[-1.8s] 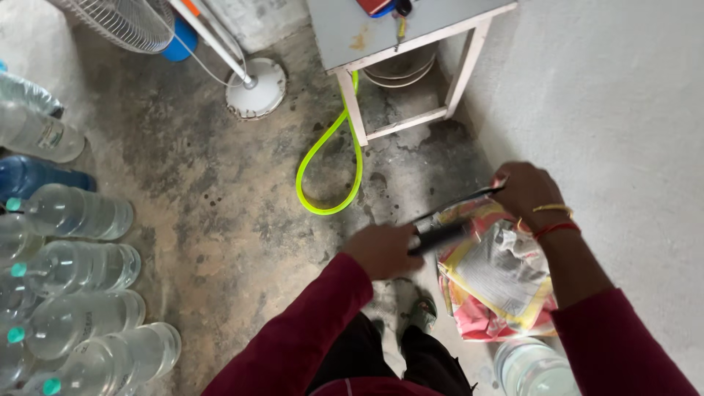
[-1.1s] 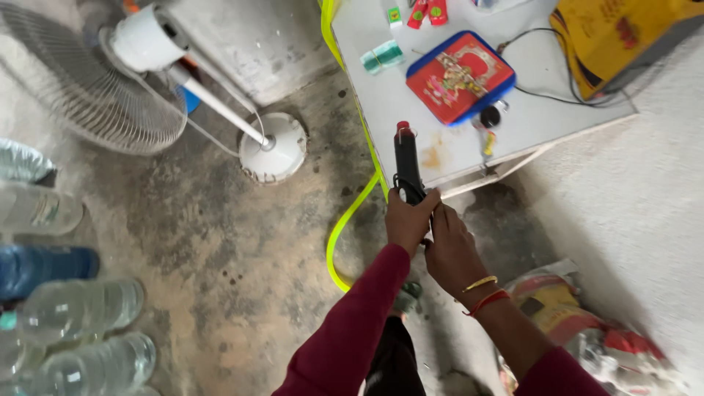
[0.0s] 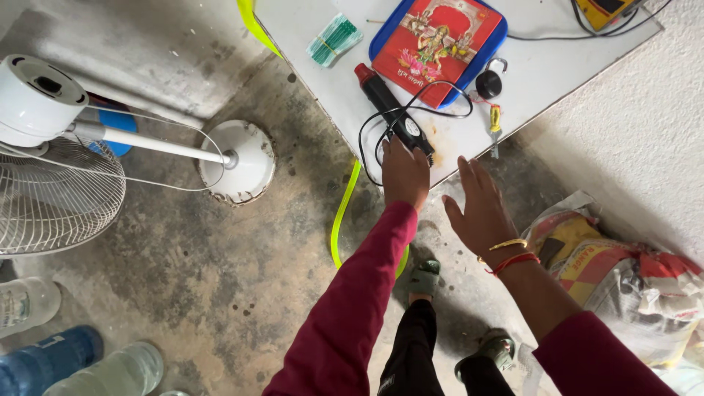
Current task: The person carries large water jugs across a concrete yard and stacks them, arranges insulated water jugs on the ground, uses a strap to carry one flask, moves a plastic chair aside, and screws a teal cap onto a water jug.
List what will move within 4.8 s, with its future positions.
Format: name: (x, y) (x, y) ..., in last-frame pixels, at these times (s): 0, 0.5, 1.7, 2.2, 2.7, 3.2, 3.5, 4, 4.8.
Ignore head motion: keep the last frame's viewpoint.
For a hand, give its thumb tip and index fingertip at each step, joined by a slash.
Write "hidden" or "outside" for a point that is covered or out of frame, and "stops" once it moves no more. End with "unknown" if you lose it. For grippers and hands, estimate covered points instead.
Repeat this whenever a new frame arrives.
left hand: (421, 132)/(395, 115) (420, 152)/(396, 117) outside outside outside outside outside outside outside
right hand: (441, 195)/(459, 150) (471, 212)/(495, 176) outside outside outside outside outside outside outside

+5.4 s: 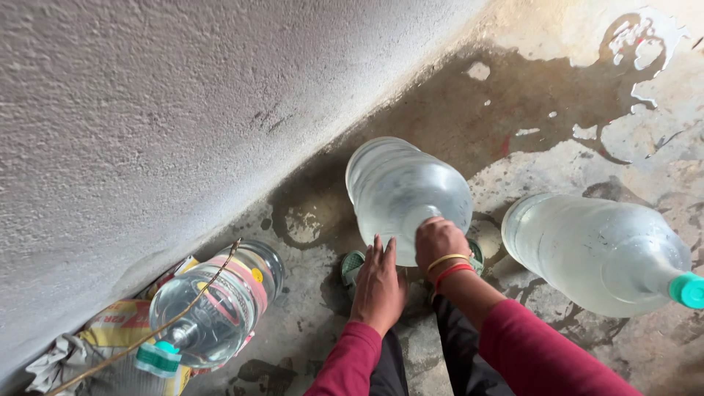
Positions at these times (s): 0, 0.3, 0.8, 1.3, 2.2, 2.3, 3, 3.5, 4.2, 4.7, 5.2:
large clear water jug with teal cap: (407, 198) (440, 180) (499, 153) (534, 123) (528, 91) (531, 93) (615, 118) outside outside outside outside
left hand: (416, 255)/(397, 208) (415, 241)/(396, 198) (461, 217)/(439, 169) (563, 176)/(541, 120) (543, 138)/(514, 89) (555, 139)/(525, 89) outside/(693, 94) outside outside outside outside
right hand: (419, 214)/(433, 208) (434, 197)/(473, 207) (543, 178)/(561, 128) (592, 108)/(599, 99) (640, 54)/(588, 21) (650, 51)/(592, 26) (669, 155)/(666, 161) outside outside outside outside

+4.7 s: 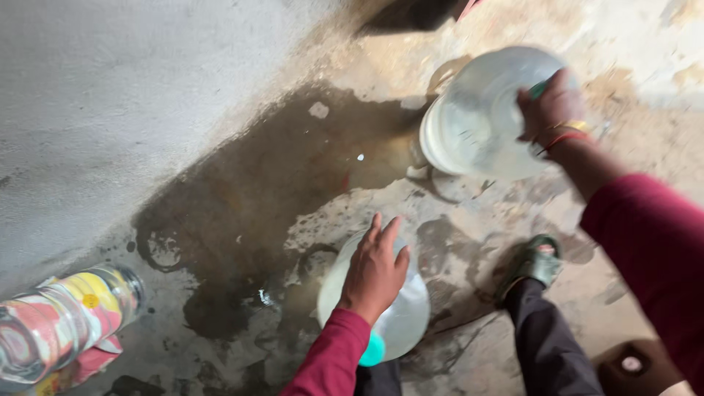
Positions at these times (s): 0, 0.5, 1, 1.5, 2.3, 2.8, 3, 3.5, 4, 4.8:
large clear water jug with teal cap: (495, 113) (483, 118) (513, 142) (575, 115) (659, 34) outside outside outside outside outside
left hand: (443, 207)/(421, 153) (623, 180)/(577, 127) (652, 165)/(610, 112) (683, 126)/(660, 75) outside outside outside outside outside unknown
right hand: (478, 48)/(545, 29) (520, 109)/(526, 80) (590, 131)/(594, 98) (660, 127)/(701, 133) outside outside outside outside outside unknown

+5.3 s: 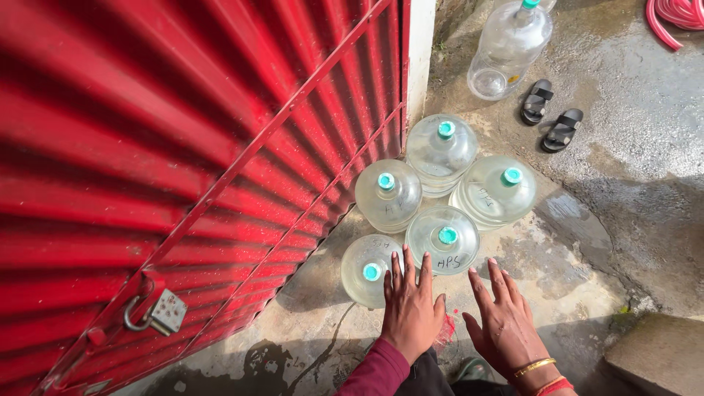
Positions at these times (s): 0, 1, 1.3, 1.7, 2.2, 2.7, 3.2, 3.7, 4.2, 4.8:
left hand: (442, 299)/(423, 252) outside outside outside outside outside outside outside outside outside
right hand: (465, 317)/(470, 265) outside outside outside outside outside outside outside outside outside

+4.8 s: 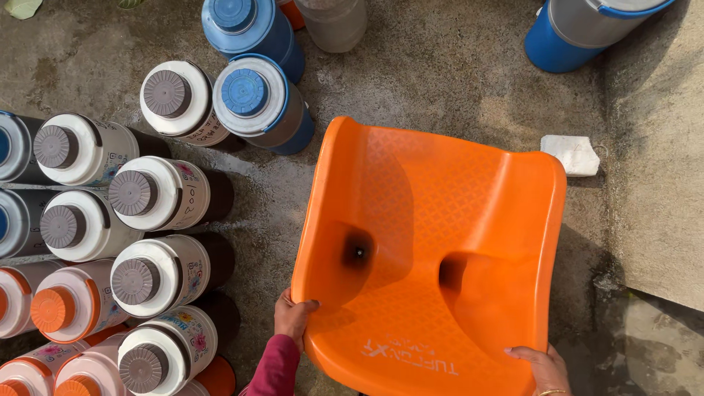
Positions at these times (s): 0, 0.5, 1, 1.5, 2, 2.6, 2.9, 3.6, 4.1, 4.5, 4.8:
orange plastic chair: (429, 259) (530, 136) (523, 98) (549, 135) stops
white and brown insulated jug: (167, 194) (167, 194) (167, 194) (167, 194) (167, 194) (167, 194) (175, 184) (186, 189) (143, 184) (115, 152) (110, 98)
left hand: (318, 305)/(312, 289) (424, 187)/(410, 179) (406, 233)/(371, 219) (219, 294)/(185, 284) (163, 249)/(133, 247) (169, 211)/(161, 229) (166, 199)/(175, 213) (171, 204)/(171, 214) (115, 189)/(129, 193) (73, 141)/(101, 140) (43, 78)/(67, 74)
right hand: (511, 348)/(517, 336) (630, 198)/(634, 182) (566, 167)/(601, 133) (200, 300)/(155, 278) (137, 229)/(90, 207) (203, 213)/(183, 191) (178, 204)/(158, 174) (162, 197)/(148, 170) (153, 206)/(160, 178) (95, 173)/(106, 153) (53, 87)/(80, 88)

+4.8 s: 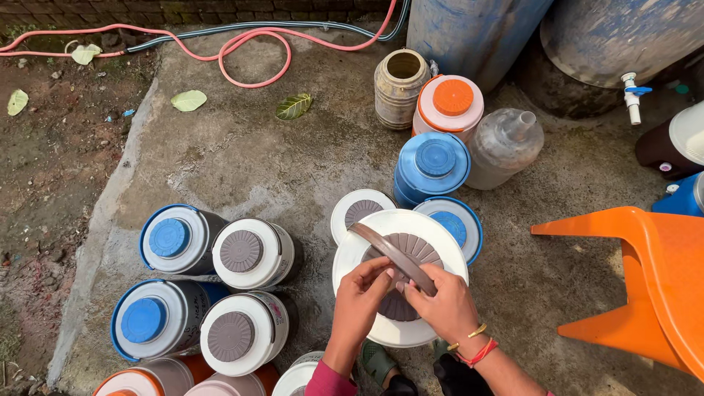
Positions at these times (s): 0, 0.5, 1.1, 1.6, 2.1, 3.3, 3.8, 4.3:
white and brown insulated jug: (399, 277) (479, 226) (489, 217) (475, 216) (477, 229) stops
white and brown insulated jug: (361, 213) (361, 213) (361, 213) (361, 213) (361, 213) (358, 201) (389, 86) (476, 45)
left hand: (387, 274)/(390, 263) (398, 275)/(398, 269) (403, 256)/(402, 252) (376, 244)/(377, 241) (336, 228)/(336, 227) (326, 216)/(327, 212) (357, 125)/(361, 115) (385, 83)/(389, 76)
right hand: (403, 287)/(414, 284) (490, 219)/(493, 229) (524, 196)/(532, 216) (509, 210)/(533, 198) (389, 248)/(415, 240) (368, 181)/(367, 195) (417, 49)/(413, 64) (481, 16)/(484, 32)

